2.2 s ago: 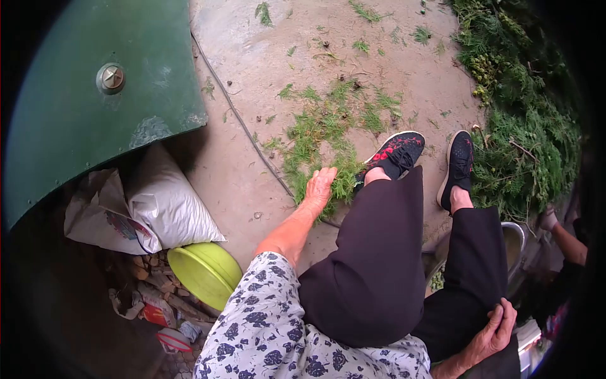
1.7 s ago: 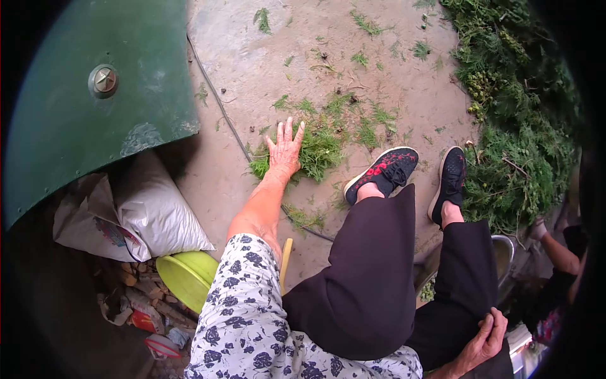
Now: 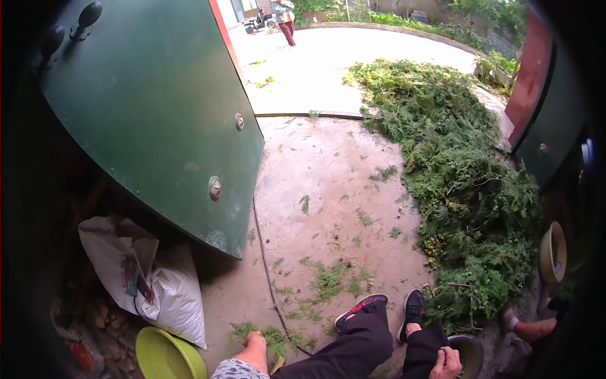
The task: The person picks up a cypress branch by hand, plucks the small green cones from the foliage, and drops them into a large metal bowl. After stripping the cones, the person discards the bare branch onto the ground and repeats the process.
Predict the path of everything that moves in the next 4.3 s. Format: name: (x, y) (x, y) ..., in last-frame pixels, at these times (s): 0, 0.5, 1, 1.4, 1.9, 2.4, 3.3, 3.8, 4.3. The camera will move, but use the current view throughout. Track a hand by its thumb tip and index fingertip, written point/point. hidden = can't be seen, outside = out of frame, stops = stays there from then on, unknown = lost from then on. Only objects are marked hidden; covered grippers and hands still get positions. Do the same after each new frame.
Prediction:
clump of loose cypress leaves: (263, 337) (408, 7) hidden hidden hidden hidden hidden hidden hidden
left hand: (247, 350)/(260, 340) (434, 208)/(429, 191) (379, 325)/(383, 314) (372, 324)/(379, 317) (390, 355)/(398, 347) (377, 369)/(379, 366) (373, 369)/(368, 368) stops
right hand: (445, 351)/(445, 349) (440, 351)/(441, 350) (437, 366)/(438, 364) (436, 372)/(440, 368) (426, 368)/(430, 365) (423, 367)/(426, 365) (417, 367)/(419, 365) stops

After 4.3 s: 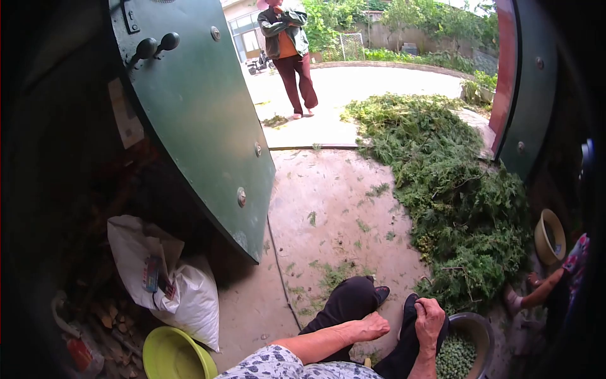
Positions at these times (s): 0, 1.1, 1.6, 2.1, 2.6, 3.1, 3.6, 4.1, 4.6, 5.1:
cypress branch with cones: (464, 280) (464, 280) (464, 280) (464, 280) (464, 280) (465, 280) (462, 269) (445, 241) (435, 241) (419, 236)
left hand: (382, 331)/(378, 330) (393, 337)/(397, 336) (432, 298)/(434, 295) (426, 289)/(428, 286) (438, 284)/(442, 283) (442, 280)/(444, 276) (440, 241)/(440, 236) (436, 221)/(439, 224) (431, 217)/(436, 227) (426, 219)/(425, 218)
right hand: (419, 305)/(421, 303) (444, 312)/(445, 310) (452, 314)/(456, 309) (459, 308)/(457, 307) (476, 280)/(474, 279) (472, 275)/(469, 277) (466, 255)/(462, 254) (444, 233)/(438, 231) (441, 229)/(435, 232) (445, 240)/(438, 240)

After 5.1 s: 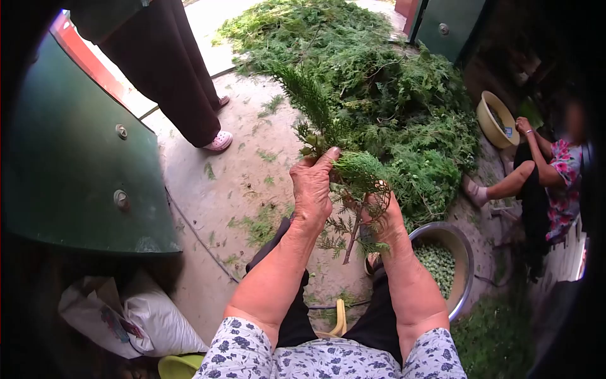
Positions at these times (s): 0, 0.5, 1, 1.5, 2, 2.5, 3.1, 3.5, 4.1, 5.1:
cypress branch with cones: (333, 163) (319, 156) (332, 159) (344, 161) (344, 162) (339, 162) (343, 161) (343, 161) (331, 163) (345, 160)
left hand: (333, 149)/(332, 148) (319, 144)/(314, 140) (338, 154)/(333, 147) (351, 158)/(346, 152) (348, 163)/(345, 160) (348, 161)/(343, 155) (350, 158)/(349, 158) (350, 157)/(347, 160) (336, 149)/(337, 155) (353, 159)/(343, 159)
right hand: (375, 172)/(364, 173) (366, 165)/(366, 158) (364, 159)/(365, 151) (370, 159)/(362, 156) (358, 170)/(363, 163) (372, 157)/(373, 151) (355, 165)/(360, 153) (359, 166)/(361, 158) (382, 151)/(381, 145) (363, 168)/(363, 156)

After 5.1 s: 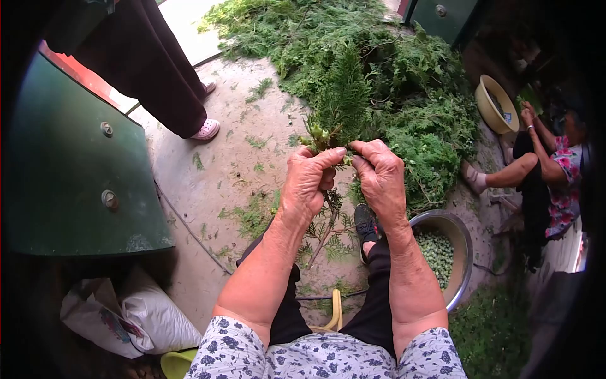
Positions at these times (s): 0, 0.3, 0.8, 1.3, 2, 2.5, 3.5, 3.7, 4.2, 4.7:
cypress branch with cones: (334, 149) (333, 151) (325, 150) (327, 151) (347, 155) (350, 153) (357, 159) (346, 159) (350, 159) (351, 157)
handful of small green cones: hidden hidden (350, 155) (364, 156) (372, 149) (383, 150) (393, 154) (395, 155) hidden hidden
left hand: (341, 150)/(331, 149) (345, 159)/(334, 150) (336, 148)/(324, 142) (339, 151)/(325, 144) (359, 164)/(355, 151) (353, 161)/(344, 142) (358, 161)/(355, 162) (345, 162)/(337, 170) (342, 156)/(338, 163) (353, 157)/(342, 156)
right hand: (354, 160)/(353, 146) (353, 156)/(347, 154) (342, 163)/(347, 148) (375, 142)/(363, 141) (358, 149)/(359, 138) (369, 146)/(376, 141) (383, 144)/(380, 146) (408, 132)/(403, 138) (372, 141)/(362, 146) (369, 150)/(363, 149)

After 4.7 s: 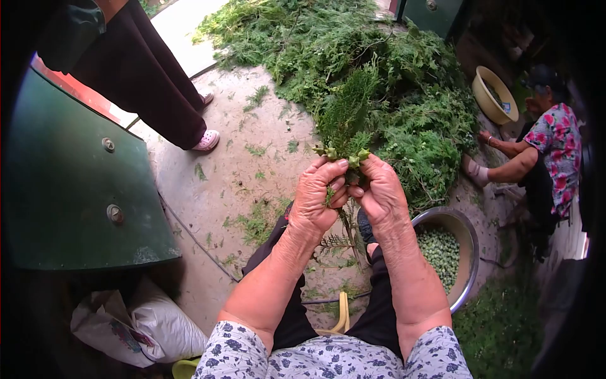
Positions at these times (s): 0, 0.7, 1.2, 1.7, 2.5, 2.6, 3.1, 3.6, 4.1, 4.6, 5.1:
cypress branch with cones: (344, 161) (343, 158) (317, 153) (318, 152) (317, 154) (314, 151) (322, 154) (323, 156) (331, 151) (322, 154) (328, 152)
handful of small green cones: hidden hidden (347, 140) (359, 171) (364, 163) (361, 164) (351, 174) (349, 174) (349, 170) (348, 162) (350, 156)
left hand: (345, 161)/(334, 161) (344, 163)/(342, 161) (323, 153)/(324, 151) (321, 153)/(318, 150) (326, 148)/(322, 153) (320, 146)/(316, 150) (326, 149)/(326, 154) (330, 154)/(331, 155) (333, 153)/(340, 156) (322, 150)/(324, 150) (326, 149)/(329, 152)
right hand: (362, 153)/(355, 153) (364, 152)/(357, 153) (346, 139)/(343, 128) (361, 139)/(357, 146) (368, 135)/(360, 137) (362, 140)/(355, 140) (337, 157)/(337, 153) (345, 148)/(342, 142) (344, 149)/(341, 145) (351, 146)/(344, 148) (337, 151)/(340, 140)

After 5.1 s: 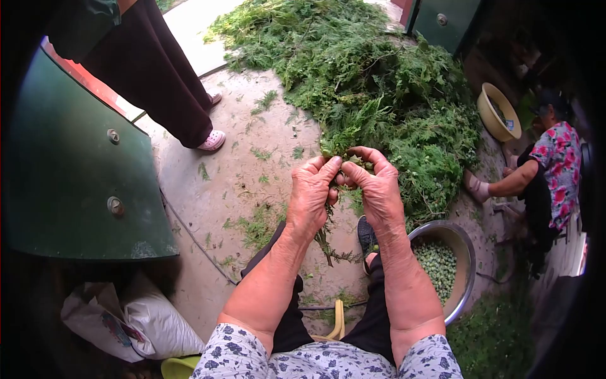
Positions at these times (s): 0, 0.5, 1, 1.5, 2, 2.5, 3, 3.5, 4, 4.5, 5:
cypress branch with cones: (338, 161) (333, 160) (331, 158) (323, 153) (327, 155) (327, 162) (329, 165) (332, 167) (321, 170) (323, 176) (331, 175)
handful of small green cones: (360, 166) (363, 164) (353, 169) (367, 164) (369, 173) (366, 167) (364, 180) (374, 172) (368, 168) (366, 173) (370, 173)
left hand: (336, 158)/(340, 161) (330, 154)/(332, 164) (336, 158)/(335, 157) (322, 150)/(317, 157) (325, 152)/(327, 154) (343, 165)/(339, 167) (346, 166)/(340, 176) (354, 167)/(347, 176) (351, 168)/(346, 164) (349, 174)/(344, 179) (354, 173)/(349, 177)
right hand: (348, 160)/(351, 150) (359, 161)/(355, 150) (344, 170)/(343, 160) (374, 153)/(365, 143) (377, 153)/(368, 144) (344, 165)/(352, 152) (360, 159)/(357, 161) (364, 160)/(363, 150) (357, 165)/(359, 152) (353, 168)/(357, 165) (357, 166)/(364, 162)

